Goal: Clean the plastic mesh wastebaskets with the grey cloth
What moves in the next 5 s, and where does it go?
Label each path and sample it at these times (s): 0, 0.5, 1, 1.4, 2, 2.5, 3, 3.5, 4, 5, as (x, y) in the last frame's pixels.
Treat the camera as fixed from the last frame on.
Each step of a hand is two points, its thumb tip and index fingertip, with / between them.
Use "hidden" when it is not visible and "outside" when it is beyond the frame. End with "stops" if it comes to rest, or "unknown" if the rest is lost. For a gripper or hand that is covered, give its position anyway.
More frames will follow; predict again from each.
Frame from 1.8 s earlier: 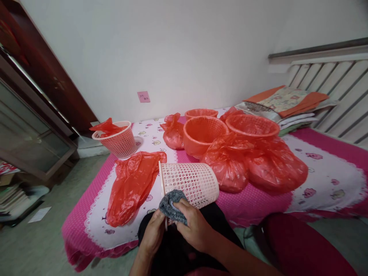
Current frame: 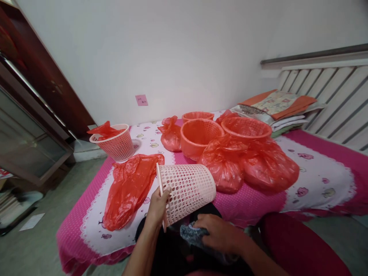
light pink mesh wastebasket: (185, 192) (183, 190) (183, 190) (183, 190) (181, 190) (183, 187) (183, 189) (183, 191) (184, 197) (186, 199)
grey cloth: (194, 234) (232, 192) (218, 189) (216, 191) (194, 183) (167, 191) (179, 219) (227, 217) (225, 224) (226, 228)
left hand: (172, 186)/(172, 186) (171, 205)/(174, 200) (172, 206)/(176, 202) (174, 207)/(176, 209) (174, 206)/(177, 208) (176, 210)/(177, 212) (181, 218)/(183, 209) (180, 219)/(183, 209) (180, 228)/(183, 218) (173, 233)/(177, 221)
right hand: (208, 238)/(198, 240) (231, 181)/(229, 177) (217, 182)/(216, 179) (213, 183)/(212, 179) (191, 178)/(190, 173) (172, 206)/(162, 193) (192, 230)/(179, 227) (235, 225)/(227, 213) (229, 232)/(224, 227) (227, 233)/(223, 227)

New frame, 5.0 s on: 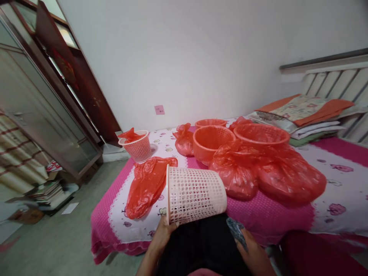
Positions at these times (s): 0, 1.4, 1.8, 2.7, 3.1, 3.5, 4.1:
grey cloth: (237, 232) (215, 187) (196, 184) (176, 199) (178, 210) (181, 218) (195, 219)
left hand: (183, 220)/(187, 213) (183, 221)/(186, 214) (182, 221)/(185, 210) (180, 228)/(186, 212) (181, 220)/(182, 211) (181, 217)/(184, 215) (179, 228)/(187, 216)
right hand: (238, 238)/(234, 232) (214, 184)/(213, 177) (195, 182)/(193, 175) (177, 216)/(171, 205) (182, 229)/(172, 219) (184, 236)/(176, 230) (196, 232)/(188, 231)

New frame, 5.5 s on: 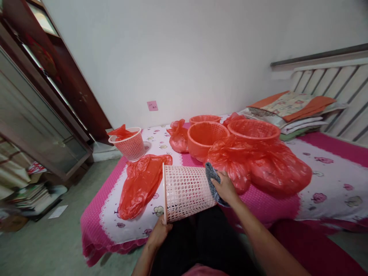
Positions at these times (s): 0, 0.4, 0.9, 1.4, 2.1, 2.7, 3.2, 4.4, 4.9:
grey cloth: (213, 182) (201, 173) (173, 169) (180, 174) (180, 183) (180, 189) (180, 195) (181, 207) (215, 223)
right hand: (212, 178)/(211, 173) (201, 170)/(200, 171) (179, 173)/(176, 173) (175, 182)/(168, 179) (172, 193)/(167, 184) (172, 200)/(167, 190) (174, 208)/(168, 197) (184, 223)/(171, 215) (212, 211)/(201, 203)

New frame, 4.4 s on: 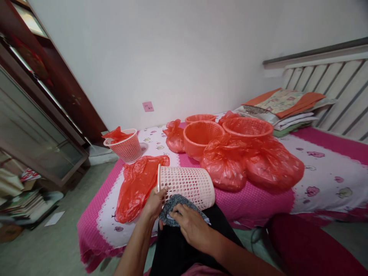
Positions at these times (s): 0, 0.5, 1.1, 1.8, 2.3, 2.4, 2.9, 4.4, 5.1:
grey cloth: (178, 208) (210, 222) (217, 194) (198, 185) (175, 180) (171, 178) (172, 184) (175, 199) (180, 207)
left hand: (170, 186)/(169, 189) (177, 207)/(175, 203) (175, 210)/(174, 206) (179, 209)/(177, 202) (178, 209)/(177, 201) (178, 210)/(177, 201) (180, 215)/(180, 205) (162, 195)/(174, 197) (168, 198)/(174, 203)
right hand: (181, 224)/(168, 216) (208, 211)/(197, 202) (214, 185)/(213, 180) (194, 177)/(192, 170) (173, 183)/(169, 175) (172, 185)/(166, 178) (170, 198)/(162, 189) (174, 216)/(161, 206) (178, 225)/(164, 218)

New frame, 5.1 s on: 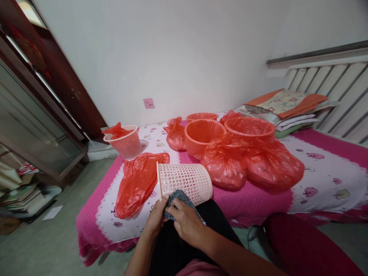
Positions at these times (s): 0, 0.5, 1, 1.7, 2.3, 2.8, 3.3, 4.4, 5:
grey cloth: (180, 204) (181, 207) (211, 198) (211, 183) (204, 171) (194, 164) hidden (177, 181) (183, 195)
right hand: (178, 222)/(164, 215) (182, 224)/(169, 222) (207, 188)/(202, 181) (211, 175)/(208, 171) (204, 166)/(201, 164) (196, 166)/(192, 163) unknown

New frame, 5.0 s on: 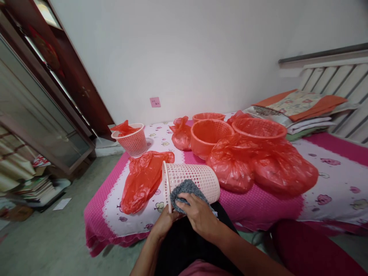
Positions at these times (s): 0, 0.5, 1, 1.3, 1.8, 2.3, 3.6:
light pink mesh wastebasket: (190, 187) (191, 188) (191, 188) (192, 189) (188, 187) (180, 177) (190, 172)
grey cloth: (189, 194) (227, 241) (227, 239) (227, 238) stops
left hand: (185, 210)/(186, 196) (187, 211)/(190, 201) (188, 212)/(190, 203) (187, 212)/(190, 201) (182, 203)/(184, 197) (179, 202)/(188, 199) (207, 195)/(192, 194)
right hand: (187, 210)/(174, 203) (222, 219)/(215, 217) unknown

